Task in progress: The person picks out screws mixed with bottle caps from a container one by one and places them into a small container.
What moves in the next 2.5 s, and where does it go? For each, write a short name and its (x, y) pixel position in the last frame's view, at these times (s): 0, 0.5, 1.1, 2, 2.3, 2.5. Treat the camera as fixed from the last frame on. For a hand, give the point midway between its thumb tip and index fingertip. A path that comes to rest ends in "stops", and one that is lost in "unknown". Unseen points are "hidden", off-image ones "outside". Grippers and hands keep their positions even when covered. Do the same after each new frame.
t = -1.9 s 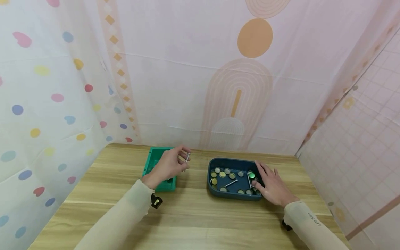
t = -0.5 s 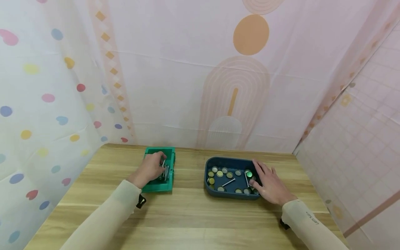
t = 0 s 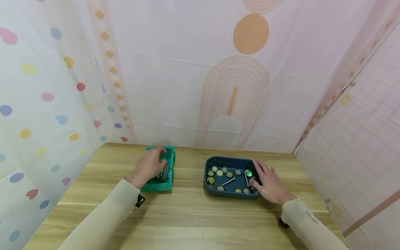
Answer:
left hand: (158, 156) (177, 156) (200, 163) (221, 174) (224, 178) (222, 180)

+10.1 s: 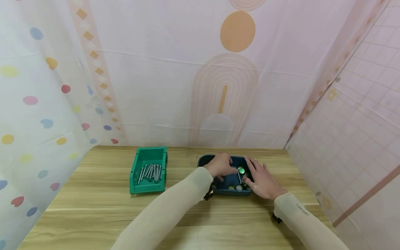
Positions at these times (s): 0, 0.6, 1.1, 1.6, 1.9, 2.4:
long silver screw: (239, 176) hidden hidden hidden (225, 168) (213, 163)
left hand: (224, 166) (232, 173) (226, 176) (219, 173) (216, 171) (205, 164)

